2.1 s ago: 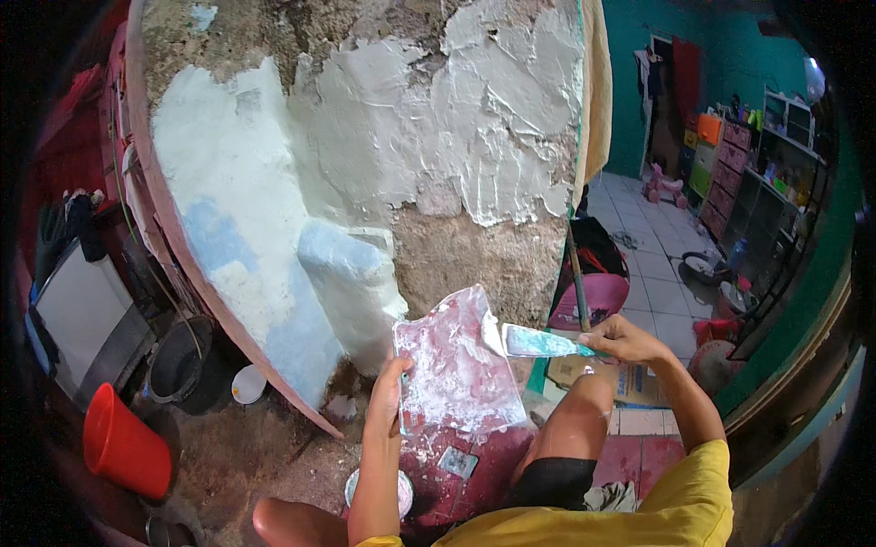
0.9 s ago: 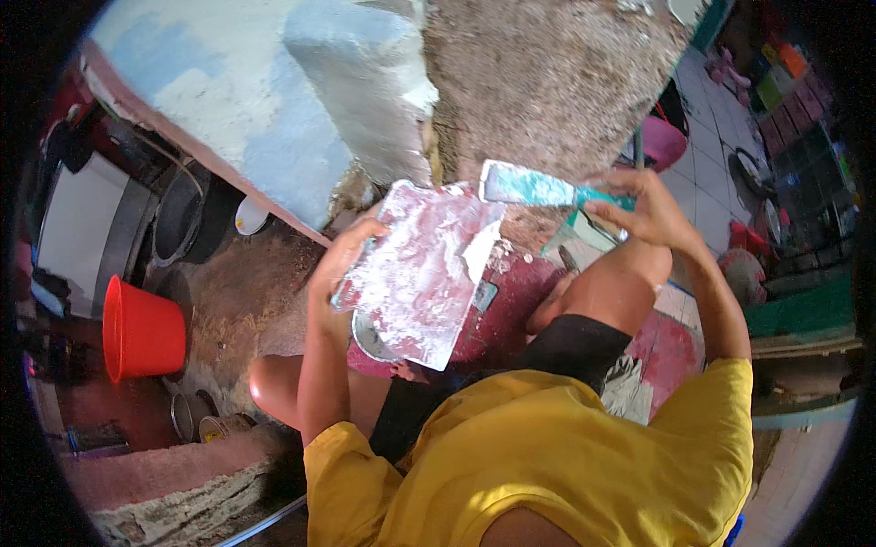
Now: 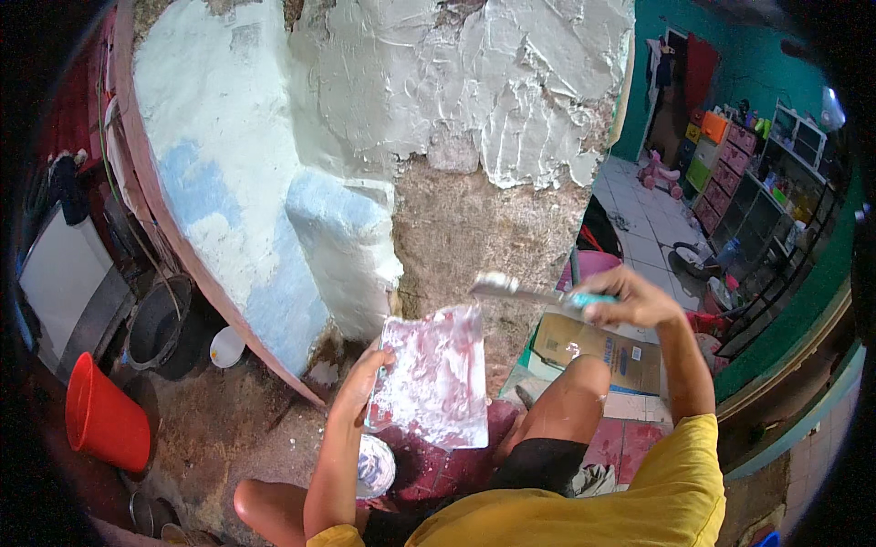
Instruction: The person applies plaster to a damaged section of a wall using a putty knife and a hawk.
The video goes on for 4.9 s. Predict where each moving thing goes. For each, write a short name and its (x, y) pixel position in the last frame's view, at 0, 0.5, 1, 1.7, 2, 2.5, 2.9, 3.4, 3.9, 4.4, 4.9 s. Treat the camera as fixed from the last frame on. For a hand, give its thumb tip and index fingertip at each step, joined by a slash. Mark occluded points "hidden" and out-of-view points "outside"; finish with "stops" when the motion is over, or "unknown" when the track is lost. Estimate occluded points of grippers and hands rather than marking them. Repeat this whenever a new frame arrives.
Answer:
putty knife with teal handle: (537, 293) (614, 154) (616, 95) (528, 157) (530, 128) (600, 23) (573, 103) (593, 0) outside outside outside
plaster-smeared pink hawk board: (431, 376) (497, 316) (496, 315) (497, 319) (498, 321) (499, 318) (502, 322) (499, 319) (498, 322) stops
left hand: (391, 357)/(404, 340) (448, 288)/(456, 264) (449, 293)/(457, 264) (449, 295)/(458, 289) (448, 301)/(459, 292) (449, 297)/(460, 281) (451, 301)/(461, 294) (451, 297)/(464, 289) (451, 298)/(459, 304) (448, 301)/(452, 304) (455, 300)/(463, 301)
right hand: (583, 316)/(567, 302) (656, 178)/(657, 193) (664, 106)/(667, 118) (556, 139)/(561, 111) (556, 105)/(560, 74) (641, 13)/(662, 6) (605, 75)/(613, 43) outside outside outside outside

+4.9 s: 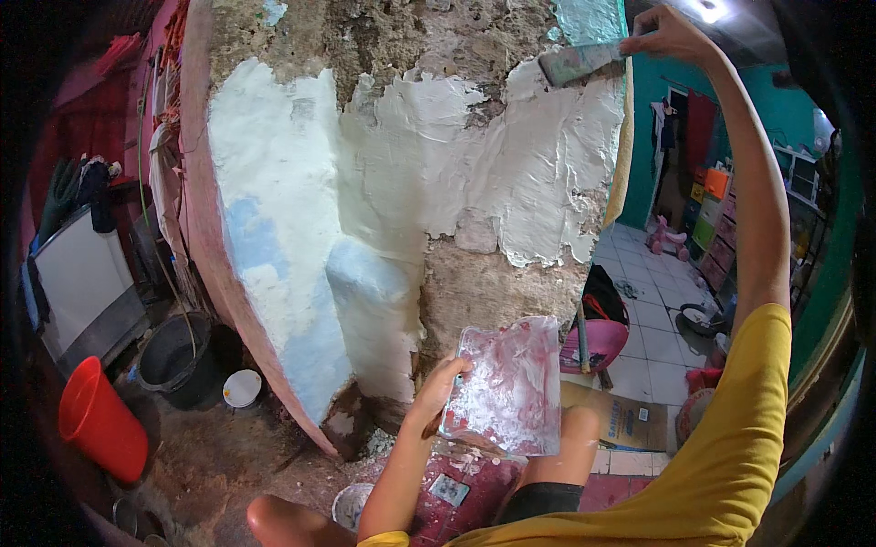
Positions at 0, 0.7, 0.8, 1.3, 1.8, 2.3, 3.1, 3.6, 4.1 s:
putty knife with teal handle: (594, 57) (552, 85) (549, 82) (546, 81) (562, 74) (598, 57) (581, 211) (619, 124) (559, 204)
right hand: (626, 50)/(649, 50) (593, 68)/(620, 63) (580, 68)/(610, 59) (572, 64)/(592, 56) (593, 63)/(613, 57) (635, 54)/(654, 51) (604, 194)/(620, 158) (654, 114)/(675, 90) (580, 182)/(591, 146)

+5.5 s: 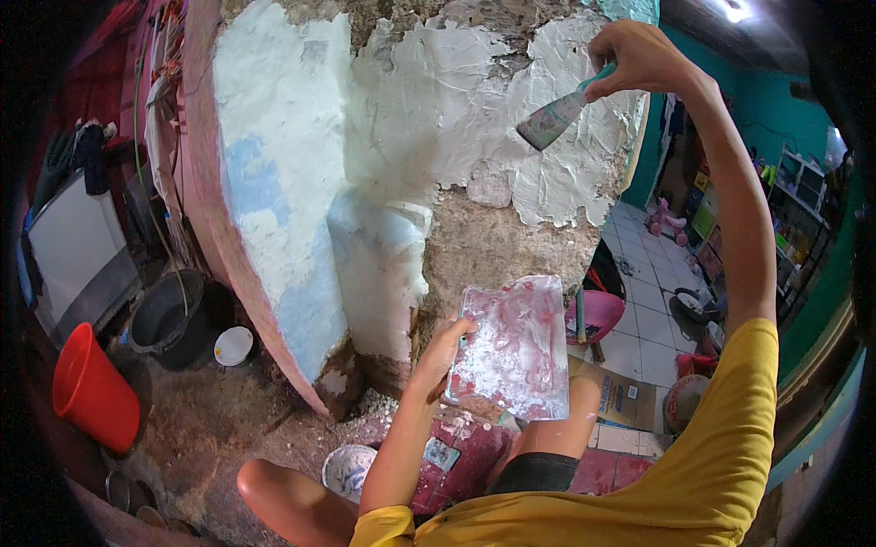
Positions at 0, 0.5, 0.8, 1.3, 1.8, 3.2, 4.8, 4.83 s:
putty knife with teal handle: (563, 111) (559, 157) (615, 77) (564, 107) (576, 181) (610, 179) (425, 423) (425, 421)
plaster-smeared pink hawk board: (512, 349) (511, 347) (516, 348) (508, 347) (516, 350) (505, 349) (361, 428) (359, 429)
left hand: (471, 325)/(479, 322) (469, 325)/(473, 329) (476, 323)/(479, 328) (469, 323)/(471, 331) (474, 326)/(485, 314) (464, 332)/(470, 311) (322, 425)/(318, 394) (319, 426)/(315, 397)
right hand: (593, 99)/(609, 67) (583, 137)/(593, 105) (647, 66)/(669, 47) (592, 84)/(611, 57) (602, 165)/(617, 130) (655, 178)/(666, 165) (457, 413)/(456, 424) (460, 410)/(456, 417)

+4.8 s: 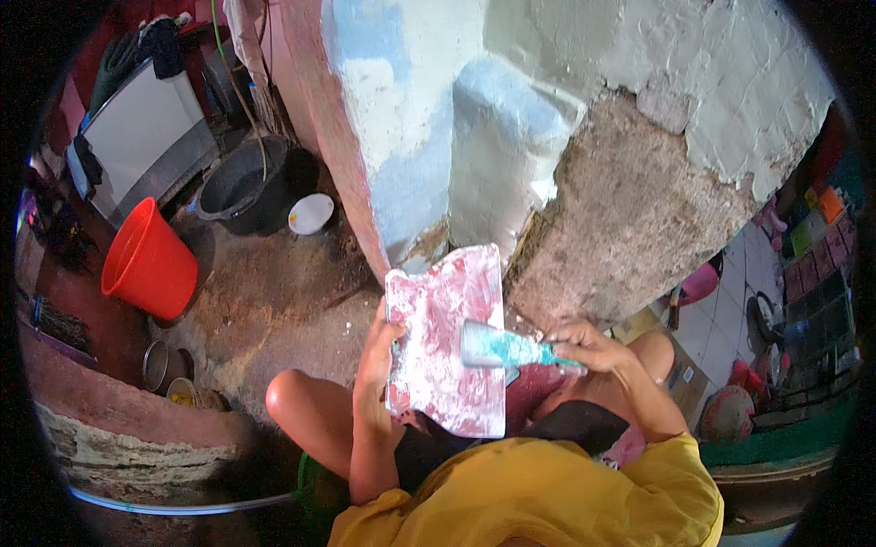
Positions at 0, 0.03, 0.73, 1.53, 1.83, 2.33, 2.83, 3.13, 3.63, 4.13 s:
putty knife with teal handle: (517, 350) (518, 347) (531, 341) (551, 315) (617, 283) (771, 232) (790, 201) (805, 208) (802, 194) (799, 196)
plaster-smeared pink hawk board: (446, 341) (443, 340) (455, 330) (515, 339) (521, 315) (531, 319) (540, 326) stops
left hand: (403, 330)/(404, 291) (398, 332)/(398, 293) (425, 357)/(403, 333) (494, 349)/(475, 326) (489, 328)/(459, 295) (494, 330)/(467, 297) (502, 333)/(492, 301) (503, 334)/(488, 301) stops
right hand: (557, 349)/(549, 359) (559, 346)/(551, 351) (555, 375)/(551, 355) (567, 359)/(571, 337) (618, 332)/(636, 298) (786, 285)/(775, 276) (818, 244)/(808, 252) (829, 252)/(823, 252) (828, 239)/(826, 230) (827, 243)/(823, 234)

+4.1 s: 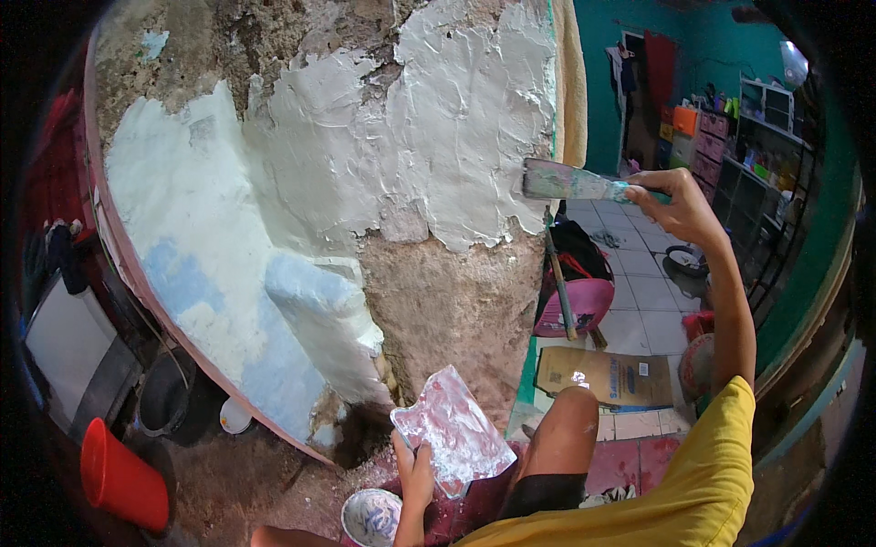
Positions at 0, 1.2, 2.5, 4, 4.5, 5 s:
putty knife with teal handle: (583, 185) (586, 181) (537, 232) (533, 225) (565, 72) (544, 139)
plaster-smeared pink hawk board: (452, 429) (428, 435) (435, 434) (418, 431) stops
left hand: (423, 448)/(397, 428) (394, 451)/(371, 436) (397, 449)/(375, 433) (383, 449)/(363, 435) (385, 447)/(368, 433) (386, 446)/(368, 430)
right hand: (633, 194)/(631, 189) (635, 201)/(629, 193) (578, 265)/(579, 255) (580, 234)/(599, 222) (604, 78)/(626, 82) (586, 129)/(609, 119)

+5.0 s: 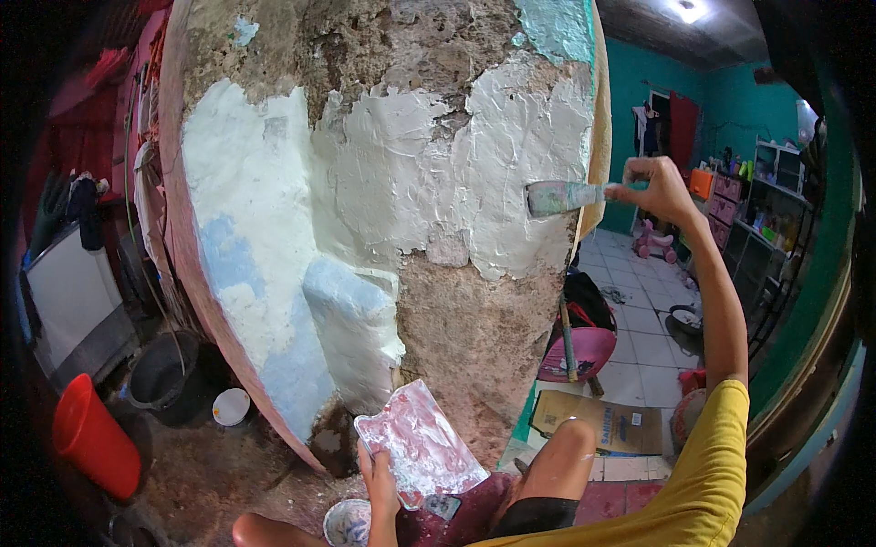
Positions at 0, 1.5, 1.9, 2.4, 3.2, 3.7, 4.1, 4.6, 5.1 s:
putty knife with teal handle: (578, 196) (566, 117) (563, 177) (566, 182) (636, 162) (636, 186) (458, 398) (465, 405) (363, 467)
plaster-smeared pink hawk board: (418, 444) (418, 444) (418, 444) (420, 444) (417, 441) (412, 442) (415, 448) (354, 466) (286, 472)
left hand: (383, 453)/(365, 436) (383, 451)/(364, 436) (383, 453)/(365, 435) (384, 453)/(366, 435) (381, 452)/(365, 433) (377, 454)/(359, 438) (377, 452)/(371, 431) (317, 474)/(304, 454) (275, 503)/(246, 494)
right hand: (616, 193)/(636, 187) (598, 123)/(624, 120) (598, 176)/(625, 166) (602, 185)/(626, 173) (660, 177)/(675, 181) (666, 200)/(683, 201) (508, 396)/(495, 386) (494, 416)/(480, 407) (397, 472)/(387, 466)

